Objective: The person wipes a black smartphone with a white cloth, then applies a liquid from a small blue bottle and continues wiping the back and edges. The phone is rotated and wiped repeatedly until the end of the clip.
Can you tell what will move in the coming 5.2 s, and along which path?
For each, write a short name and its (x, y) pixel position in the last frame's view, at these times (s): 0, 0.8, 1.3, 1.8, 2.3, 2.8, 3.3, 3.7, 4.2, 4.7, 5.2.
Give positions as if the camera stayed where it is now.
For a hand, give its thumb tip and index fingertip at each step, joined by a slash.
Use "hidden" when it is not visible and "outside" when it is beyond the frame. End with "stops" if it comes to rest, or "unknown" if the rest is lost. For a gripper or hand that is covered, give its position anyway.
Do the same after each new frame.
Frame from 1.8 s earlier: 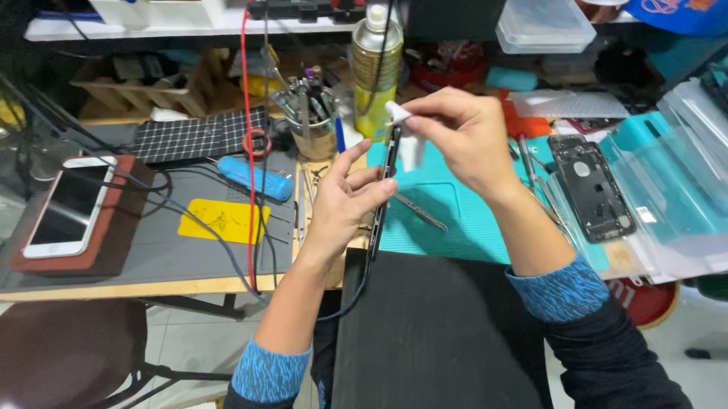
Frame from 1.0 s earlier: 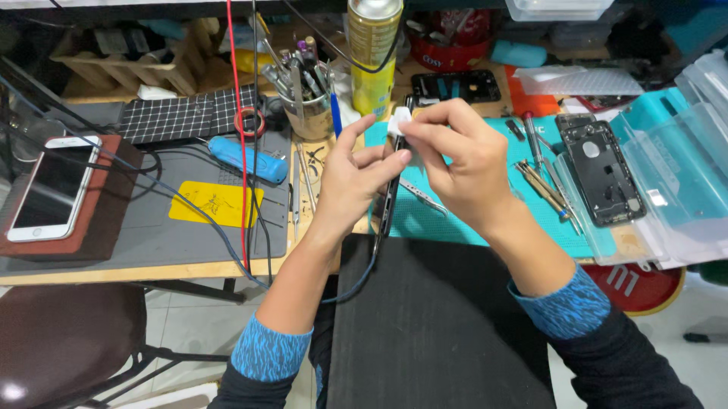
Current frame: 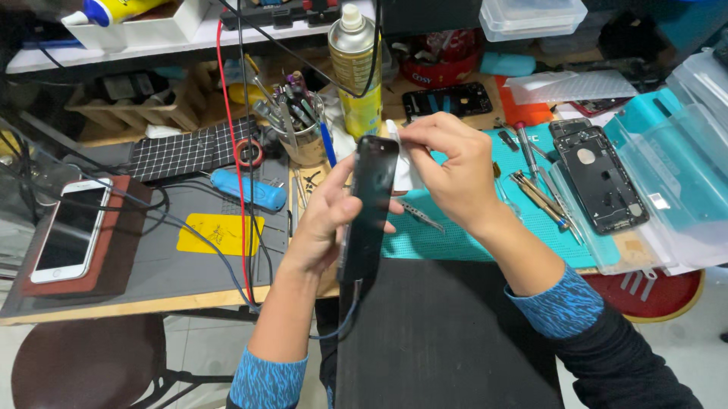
black smartphone: (370, 208) (251, 221) (240, 237) (232, 242) (147, 241) (133, 260) (214, 243) (236, 250) (244, 244) (247, 241) (220, 250)
white cloth: (402, 159) (264, 195) (291, 201) (280, 208) (265, 220) (201, 235) (123, 254) (149, 205) (195, 190) (171, 224) (252, 151)
left hand: (360, 200)/(379, 151) (196, 215)/(273, 187) (195, 240)/(259, 188) (196, 256)/(232, 188) (86, 241)/(168, 192) (63, 259)/(150, 211) (163, 239)/(224, 212) (187, 243)/(243, 215) (199, 234)/(264, 216) (203, 234)/(258, 211) (162, 241)/(247, 201)
right hand: (415, 145)/(405, 129) (275, 204)/(262, 200) (255, 199)/(259, 182) (244, 210)/(247, 201) (233, 235)/(239, 233) (197, 214)/(192, 204) (159, 257)/(121, 252) (179, 234)/(156, 233) (212, 217)/(203, 212) (204, 226)/(193, 222) (267, 151)/(265, 147)

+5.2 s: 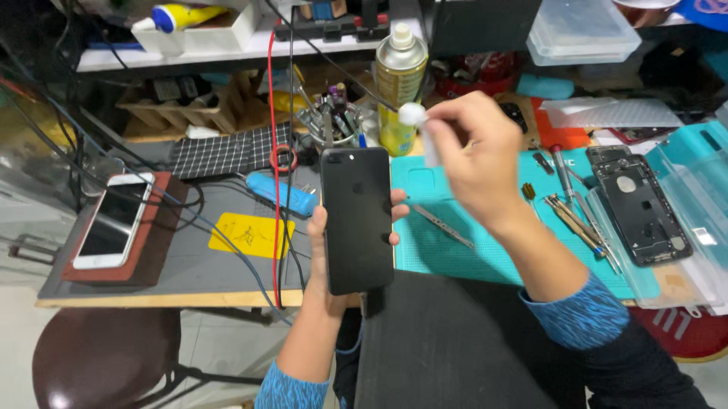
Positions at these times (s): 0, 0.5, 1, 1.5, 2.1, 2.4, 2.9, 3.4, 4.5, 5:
black smartphone: (358, 220) (349, 221) (364, 223) (400, 203) (398, 204) (392, 201) (402, 204) (373, 200) (380, 229) (375, 238)
white cloth: (416, 123) (388, 150) (329, 181) (418, 140) (453, 184) (445, 177) (424, 169) (459, 193) (382, 162) (422, 131)
left hand: (315, 205)/(380, 177) (300, 209)/(370, 176) (336, 209)/(375, 187) (425, 223)/(362, 150) (420, 227)/(367, 154) (422, 226)/(354, 145) (419, 230)/(375, 155) (403, 222)/(331, 151) (350, 204)/(401, 203) (329, 221)/(409, 191)
right hand: (431, 123)/(431, 119) (398, 153)/(404, 146) (361, 190)/(351, 178) (437, 144)/(429, 140) (445, 166)/(439, 156) (461, 163)/(449, 155) (432, 177)/(432, 165) (456, 181)/(452, 169) (391, 182)/(388, 171) (431, 144)/(431, 134)

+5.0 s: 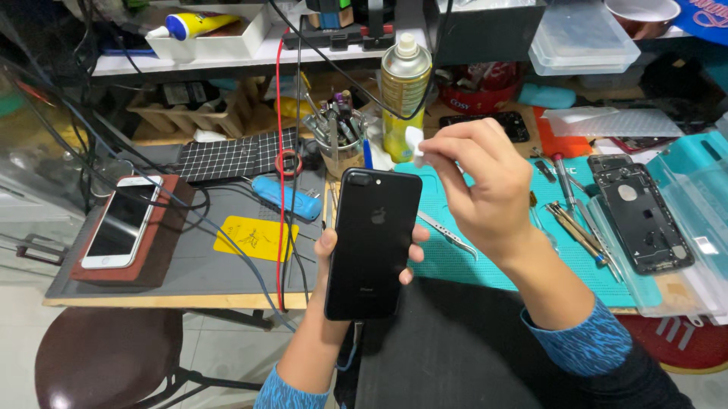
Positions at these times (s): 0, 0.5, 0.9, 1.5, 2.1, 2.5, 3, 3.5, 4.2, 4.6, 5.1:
black smartphone: (371, 244) (373, 245) (380, 246) (386, 249) (365, 230) (371, 234) (374, 232) (368, 226) (378, 223) (370, 225) (358, 227)
white cloth: (415, 143) (386, 170) (368, 164) (374, 167) (399, 172) (384, 181) (392, 178) (365, 188) (374, 173) (362, 190) (352, 215)
left hand: (327, 227)/(405, 200) (334, 229)/(402, 214) (339, 231)/(405, 206) (350, 229)/(412, 224) (322, 212)/(385, 189) (329, 218)/(386, 204) (337, 211)/(393, 206) (343, 220)/(376, 194) (372, 227)/(369, 173) (350, 225)/(362, 185) (332, 223)/(370, 203)
right hand: (424, 156)/(424, 147) (402, 198)/(393, 181) (391, 193)/(380, 178) (397, 201)/(380, 180) (402, 177)/(404, 165) (397, 202)/(386, 193) (400, 200)/(396, 190) (371, 191)/(372, 186) (376, 182)/(379, 178) (375, 196)/(378, 191) (361, 211)/(356, 203)

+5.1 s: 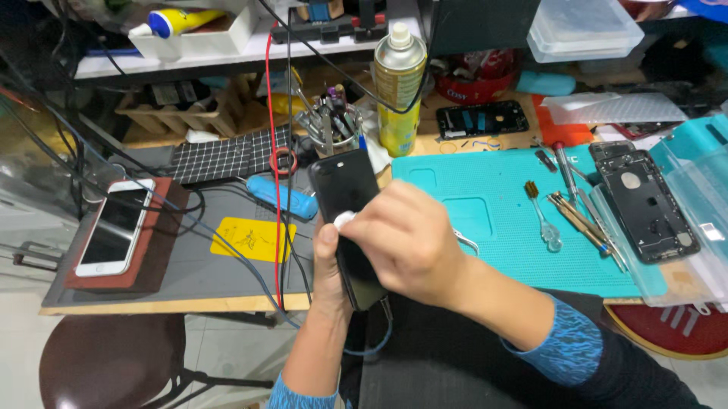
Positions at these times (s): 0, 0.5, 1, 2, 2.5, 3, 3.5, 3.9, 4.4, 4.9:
black smartphone: (354, 231) (347, 234) (357, 241) (301, 215) (307, 214) (326, 211) (337, 211) (321, 212) (373, 237) (375, 231)
white cloth: (345, 222) (396, 148) (370, 191) (346, 252) (324, 264) (344, 276) (340, 282) (420, 212) (413, 197) (397, 199)
left hand: (326, 228)/(365, 204) (295, 221)/(363, 186) (313, 235)/(380, 216) (250, 201)/(307, 168) (257, 204)/(320, 169) (277, 197)/(344, 169) (282, 193)/(351, 169) (275, 202)/(340, 175) (343, 225)/(387, 200) (352, 213)/(387, 197)
right hand: (355, 216)/(348, 209) (405, 165)/(410, 159) (371, 201)/(366, 193) (376, 258)/(367, 249) (360, 272)/(347, 263) (381, 292)/(356, 277) (381, 300)/(358, 279) (427, 220)/(423, 210) (423, 194)/(422, 186) (410, 185)/(408, 179)

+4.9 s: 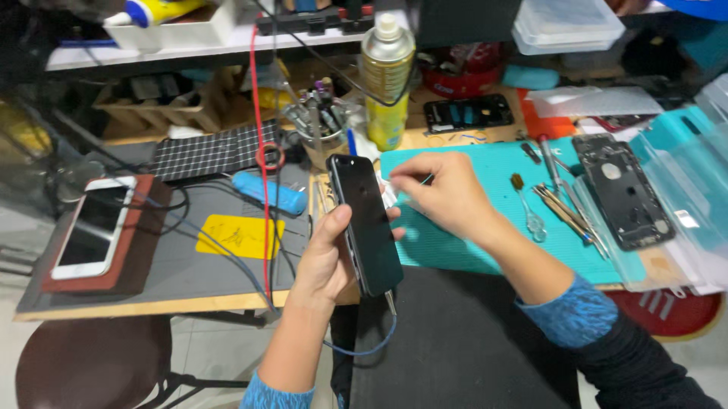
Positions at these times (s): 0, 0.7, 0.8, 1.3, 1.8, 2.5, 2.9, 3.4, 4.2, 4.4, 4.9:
black smartphone: (366, 225) (316, 225) (315, 225) (378, 195) (365, 195) (328, 229) (333, 230) (330, 231) (325, 230) (318, 229) (336, 217)
white cloth: (388, 192) (356, 195) stops
small blue squeeze bottle: (529, 77) (529, 77) (529, 77) (513, 70) (514, 79) (501, 108) (399, 127) (345, 140) (383, 118) (424, 122) (447, 138)
left hand: (343, 207)/(377, 191) (282, 212)/(330, 193) (277, 212)/(330, 196) (359, 174)/(387, 165) (337, 172)/(376, 161) (279, 213)/(344, 188) (284, 209)/(357, 186) (285, 212)/(344, 183) (275, 212)/(339, 184) (271, 212)/(331, 181) (288, 200)/(350, 172)
right hand: (399, 180)/(397, 173) (369, 206)/(373, 198) (360, 207)/(363, 198) (492, 75)/(514, 54) (512, 74)/(512, 38) (491, 119)/(513, 90) (396, 153)/(411, 104) (349, 167)/(359, 113) (388, 137)/(410, 101) (438, 141)/(458, 112) (440, 150)/(455, 115)

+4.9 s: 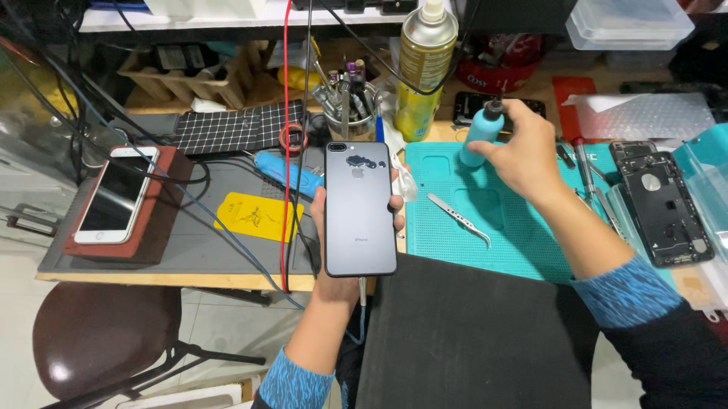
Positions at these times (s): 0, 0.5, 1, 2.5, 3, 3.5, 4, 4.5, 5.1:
black smartphone: (359, 208) (363, 212) (372, 213) (376, 214) (391, 192) (414, 195) (397, 196) (384, 190) (381, 189)
white cloth: (404, 182) (406, 181) (370, 176) (366, 160) (397, 146) (423, 134) (417, 152) (412, 180) (418, 186)
left hand: (314, 187)/(377, 163) (319, 187)/(384, 170) (324, 186)/(393, 186) (371, 215)/(384, 179) (428, 215)/(369, 143) (438, 219)/(385, 143) (428, 218)/(400, 155) (414, 199)/(386, 149) (414, 206)/(359, 142)
right hand: (469, 148)/(488, 112) (416, 189)/(403, 158) (384, 175)/(378, 165) (376, 168)/(371, 155) (428, 165)/(422, 149) (434, 157)/(428, 144) (424, 157)/(420, 146) (422, 186)/(418, 170) (425, 183)/(419, 173)

